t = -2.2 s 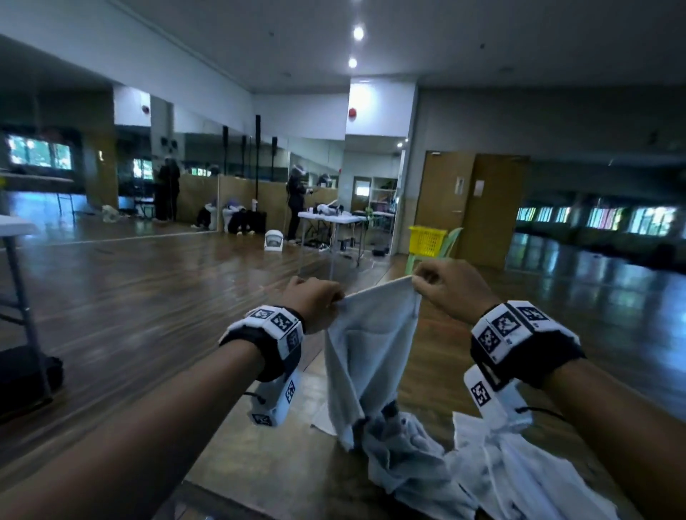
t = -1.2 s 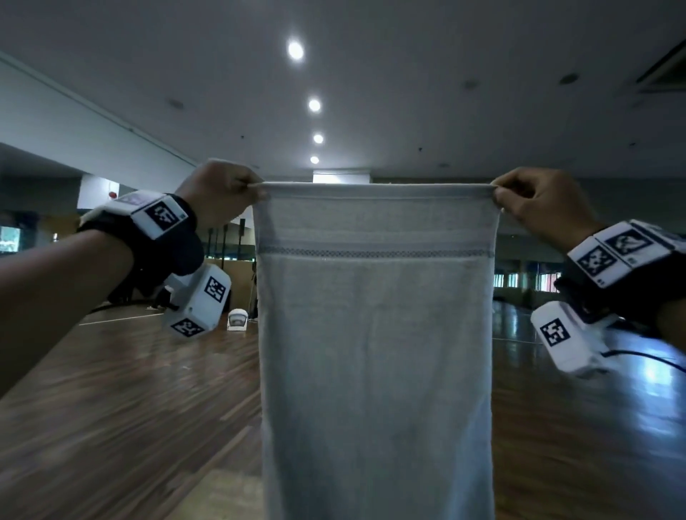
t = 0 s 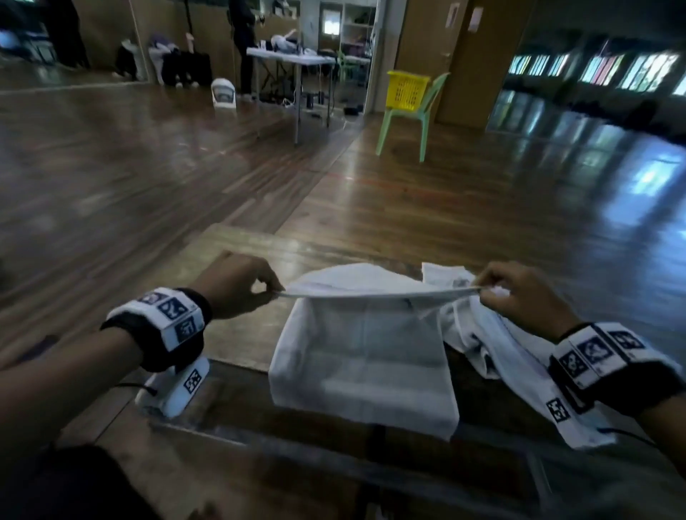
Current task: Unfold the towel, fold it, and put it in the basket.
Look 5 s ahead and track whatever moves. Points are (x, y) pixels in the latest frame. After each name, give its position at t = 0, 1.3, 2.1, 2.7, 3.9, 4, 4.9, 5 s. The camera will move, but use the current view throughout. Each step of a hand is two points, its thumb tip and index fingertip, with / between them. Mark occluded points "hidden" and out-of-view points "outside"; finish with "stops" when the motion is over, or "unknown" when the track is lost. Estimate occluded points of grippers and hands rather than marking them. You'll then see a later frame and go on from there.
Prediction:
white towel with checkered stripe: (364, 338) (368, 339) (369, 333) (366, 339) (375, 352) stops
left hand: (274, 294)/(279, 293) (282, 335)/(288, 334) (288, 348)/(296, 346) (280, 375)/(286, 368) (282, 404)/(287, 398) (281, 412)/(287, 408) (296, 412)/(311, 406) (299, 411)/(315, 401)
right hand: (483, 294)/(477, 292) (471, 380)/(465, 369) (450, 392)/(446, 386) (455, 434)/(452, 418) (482, 399)/(484, 393) (483, 401)/(484, 394) (486, 393)/(487, 388) (488, 395)/(489, 389)

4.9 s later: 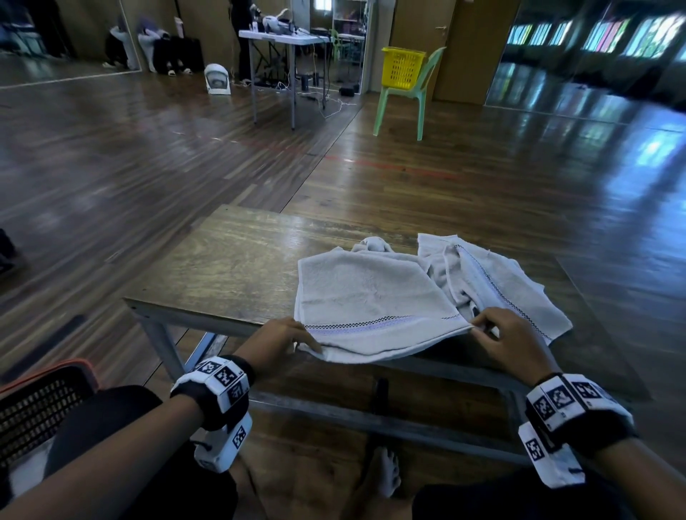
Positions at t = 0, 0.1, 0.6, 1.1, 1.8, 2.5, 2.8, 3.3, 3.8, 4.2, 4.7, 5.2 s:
white towel with checkered stripe: (373, 305) (373, 304) (375, 306) (379, 291) (428, 224) (403, 236) (377, 284) (373, 296) (369, 305) (370, 313) (371, 308) (371, 316)
left hand: (308, 354)/(321, 350) (311, 353)/(325, 345) (311, 366)/(317, 366) (290, 303)/(295, 300) outside (242, 68)/(254, 73) (280, 170)/(278, 174) (296, 288)/(297, 284) (289, 314)/(292, 311) (289, 326)/(292, 324) (294, 297)/(294, 294) (286, 332)/(291, 325)
right hand: (471, 334)/(472, 329) (473, 335)/(474, 330) (474, 337)/(474, 331) (482, 322)/(477, 309) outside (628, 117)/(610, 114) (501, 202)/(497, 200) (459, 302)/(453, 295) (450, 345)/(446, 335) (447, 350)/(446, 343) (458, 326)/(454, 317) (454, 354)/(449, 345)

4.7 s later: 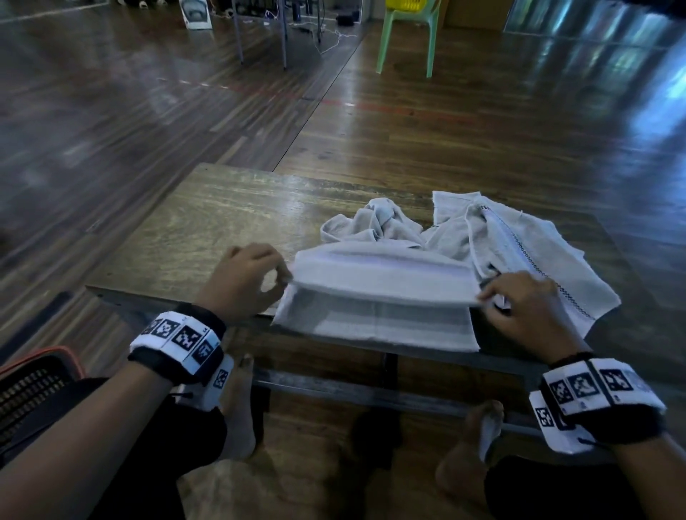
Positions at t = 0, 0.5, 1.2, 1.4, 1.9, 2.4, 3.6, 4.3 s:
white towel with checkered stripe: (381, 294) (380, 301) (379, 300) (381, 300) (380, 301) (387, 301) (392, 304) (397, 329)
left hand: (285, 283)/(285, 279) (279, 322)/(284, 314) (280, 317)/(289, 313) (281, 316)/(289, 311) (282, 332)/(287, 317) (282, 298)/(280, 293) (290, 327)/(306, 310) (294, 270)/(295, 269)
right hand: (486, 311)/(483, 301) (480, 343)/(474, 333) (476, 354)/(468, 336) (480, 338)/(475, 326) (472, 370)/(468, 345) (497, 329)/(491, 311) (497, 339)/(490, 324) (506, 292)/(501, 291)

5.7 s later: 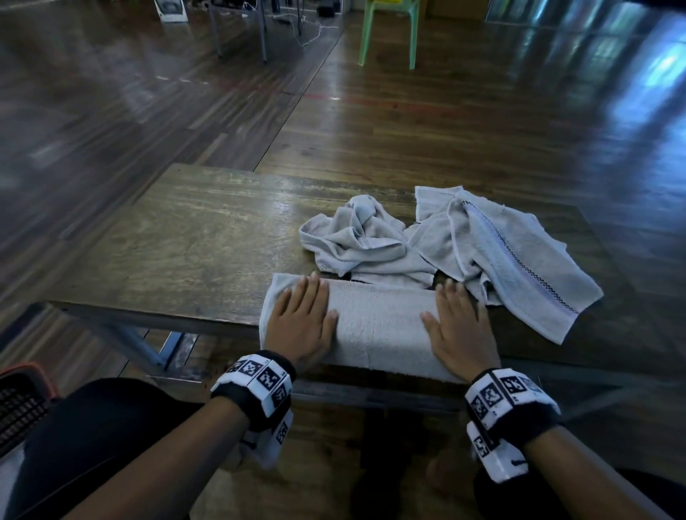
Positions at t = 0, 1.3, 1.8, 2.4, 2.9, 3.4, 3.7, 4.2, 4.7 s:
white towel with checkered stripe: (377, 327) (332, 290) (365, 297) (354, 302) (333, 306) (348, 325) (351, 334) (352, 330) (357, 330)
left hand: (333, 312)/(326, 279) (399, 385)/(399, 347) (432, 342)/(430, 327) (303, 293)/(299, 301) (284, 297)/(279, 305) (298, 288)/(298, 289) (309, 286)/(312, 285) (314, 280)/(311, 279) (345, 312)/(339, 308)
right hand: (426, 312)/(441, 285) (426, 287)/(430, 280) (466, 270)/(462, 266) (364, 242)/(362, 240) (328, 246)/(332, 247) (365, 289)/(362, 272) (380, 300)/(380, 293) (382, 284)/(382, 281) (370, 303)/(378, 298)

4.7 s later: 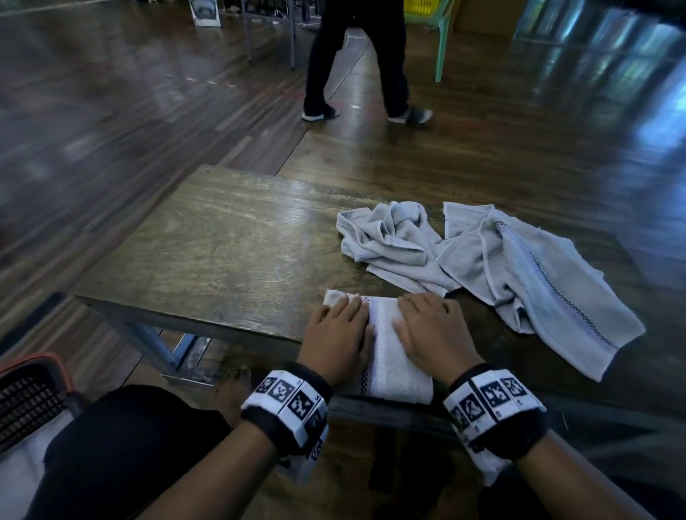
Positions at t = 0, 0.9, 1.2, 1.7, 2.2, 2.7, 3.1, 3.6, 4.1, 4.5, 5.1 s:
white towel with checkered stripe: (382, 350) (375, 334) (376, 336) (381, 367) (361, 382) (116, 315) outside (36, 498) (69, 445) (83, 448) (81, 451)
left hand: (371, 330)/(364, 324) (334, 305)/(324, 311) (342, 324)/(329, 336) (341, 370)/(345, 366) (288, 441)/(297, 419) outside outside outside outside outside (13, 470)/outside
right hand: (398, 323)/(404, 316) (428, 323)/(430, 325) (416, 330)/(423, 344) (430, 395)/(422, 388) (459, 489)/(426, 437) (115, 372)/(101, 317) outside outside/(2, 485) (49, 422)/(53, 427) (62, 423)/(70, 419) (45, 449)/(53, 418)

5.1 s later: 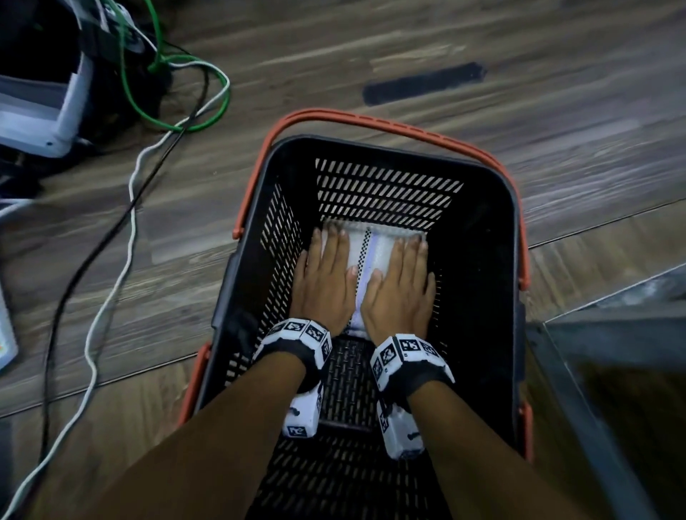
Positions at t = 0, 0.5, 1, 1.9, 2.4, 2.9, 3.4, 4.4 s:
left hand: (350, 268)/(340, 230) (351, 287)/(334, 307) unknown
right hand: (380, 273)/(405, 242) (393, 322)/(416, 348) unknown

